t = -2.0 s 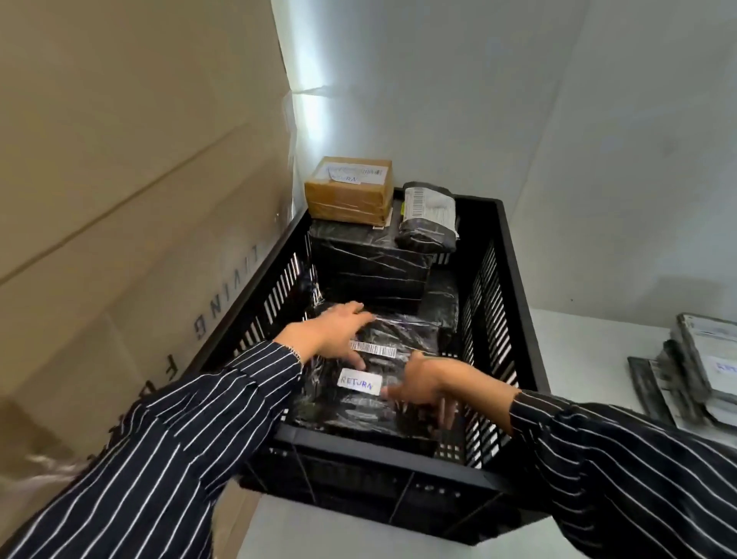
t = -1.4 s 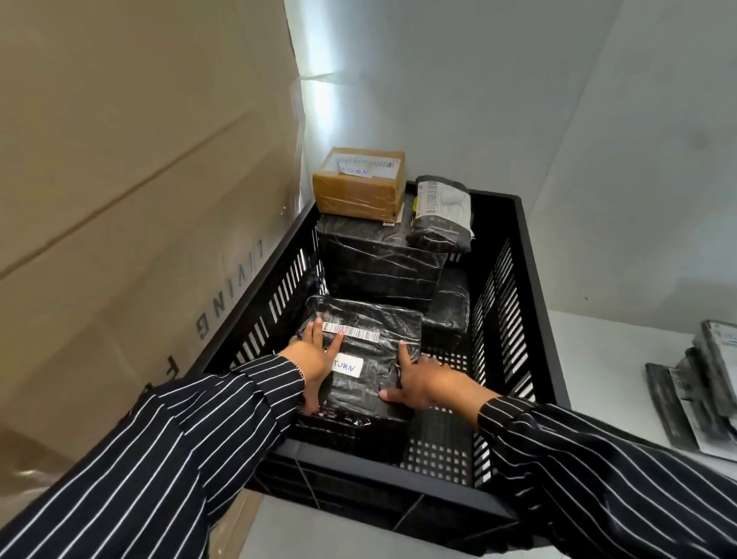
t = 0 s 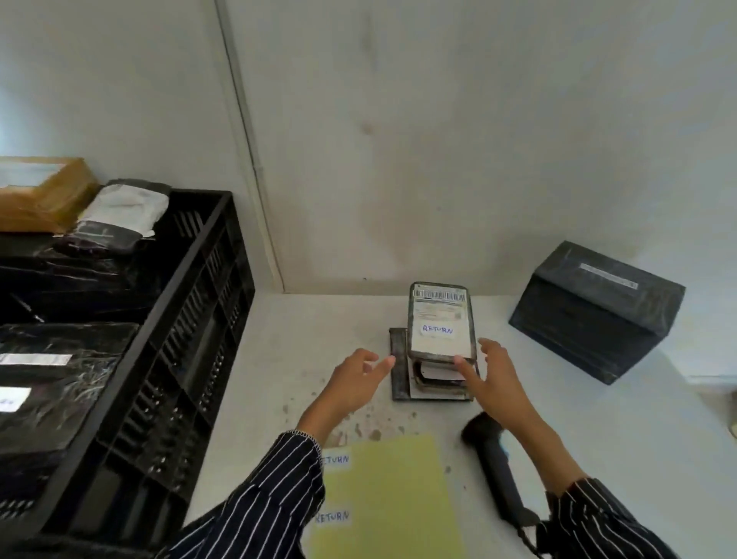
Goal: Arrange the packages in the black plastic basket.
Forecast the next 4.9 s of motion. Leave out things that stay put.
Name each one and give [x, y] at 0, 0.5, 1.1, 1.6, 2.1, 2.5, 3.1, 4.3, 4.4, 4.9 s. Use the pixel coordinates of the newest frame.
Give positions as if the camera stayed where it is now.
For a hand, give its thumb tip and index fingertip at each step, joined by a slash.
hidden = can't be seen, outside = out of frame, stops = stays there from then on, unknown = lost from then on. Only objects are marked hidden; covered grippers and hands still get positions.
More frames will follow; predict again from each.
stack of flat white-labelled packages: [439, 334] [435, 337] [417, 315] [318, 211] outside outside [26, 326] [19, 319] [15, 318] [25, 344]
left hand: [393, 354]/[382, 355] [423, 321]/[400, 339] [399, 308]/[400, 317] [259, 221]/[278, 221] outside outside outside outside outside outside
right hand: [453, 360]/[472, 342] [446, 328]/[451, 343] [436, 315]/[438, 311] [324, 229]/[343, 203] outside/[11, 210] outside outside/[52, 327] outside/[22, 314] outside/[29, 313] [9, 328]/[16, 330]

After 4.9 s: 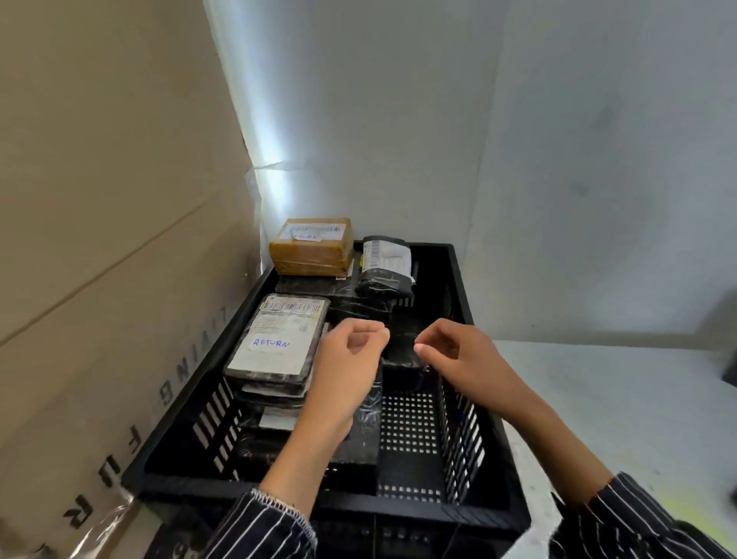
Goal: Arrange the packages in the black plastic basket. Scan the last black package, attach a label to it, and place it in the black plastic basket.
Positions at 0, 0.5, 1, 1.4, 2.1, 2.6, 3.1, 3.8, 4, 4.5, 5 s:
black wrapped box with barcode: [731, 369] [731, 369] outside outside [682, 348] [555, 375] [563, 402] [570, 400] [585, 396] [600, 393] [608, 396]
left hand: [385, 326]/[387, 321] [685, 382]/[687, 389] outside outside outside/[702, 325] [605, 410]/[561, 392] [589, 451]/[544, 411] [600, 452]/[549, 415] [616, 450]/[564, 415] [633, 452]/[579, 416] [633, 459]/[579, 419]
right hand: [414, 348]/[414, 350] [714, 418]/[710, 409] outside outside outside [694, 400]/[708, 365] outside outside outside outside outside

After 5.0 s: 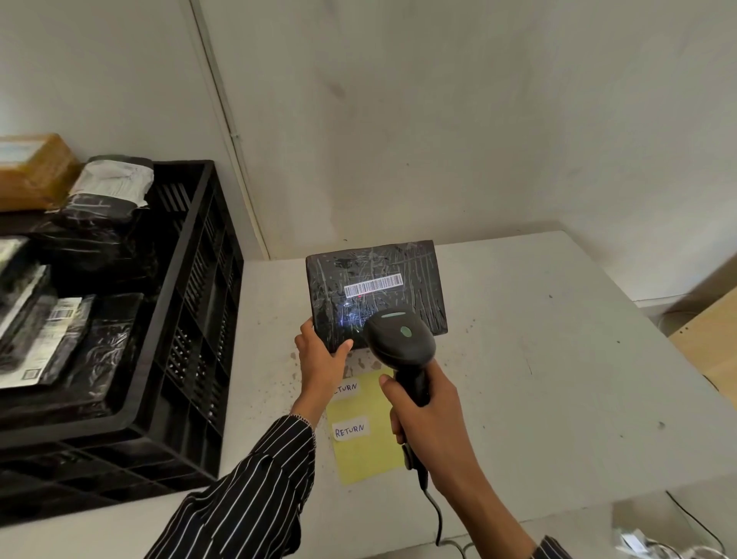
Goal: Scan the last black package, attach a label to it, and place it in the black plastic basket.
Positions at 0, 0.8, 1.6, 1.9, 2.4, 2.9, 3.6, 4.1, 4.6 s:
black wrapped box with barcode: [375, 293] [376, 294] [370, 278] stops
black handheld barcode scanner: [407, 363] [419, 362] [493, 393] [493, 396] [493, 396] [493, 396] [493, 396] hidden hidden
white RETURN label: [350, 430] [350, 430] [350, 430] [350, 430] [348, 433] [346, 438] [371, 319] [360, 265] [360, 269]
left hand: [350, 341]/[316, 317] [351, 342]/[316, 319] [343, 292]/[316, 289] [338, 284]/[308, 281] [350, 443]/[337, 390] [344, 445]/[348, 389] [351, 295]/[358, 309] [354, 267]/[349, 265] [346, 262]/[344, 262]
right hand: [381, 379]/[390, 374] [390, 379]/[402, 378] [474, 421]/[507, 398] [379, 430]/[377, 417] [358, 435]/[364, 424] [365, 434]/[357, 432] [374, 320]/[387, 311] [374, 257]/[377, 258] [371, 257]/[378, 257]

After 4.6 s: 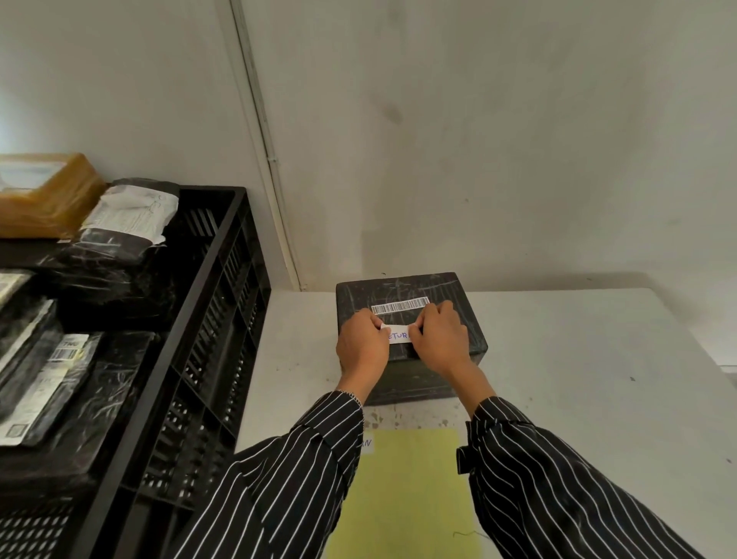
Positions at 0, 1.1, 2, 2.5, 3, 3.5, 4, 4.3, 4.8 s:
black wrapped box with barcode: [408, 328] [408, 328] [407, 332] [413, 274] [232, 189] outside [69, 328] [93, 335] [120, 335]
white RETURN label: [398, 334] [399, 335] [401, 338] [419, 321] [251, 276] outside [29, 327] [38, 331] [79, 340]
left hand: [383, 323]/[381, 322] [385, 340]/[366, 320] [376, 341]/[342, 325] [353, 324]/[299, 282] [52, 346]/outside outside outside outside outside
right hand: [413, 318]/[421, 317] [390, 336]/[426, 303] [439, 335]/[469, 335] [484, 301]/[517, 270] [338, 152]/[399, 104] outside/[64, 99] [77, 243]/[128, 222] [95, 260]/[136, 231] [106, 314]/[140, 277]

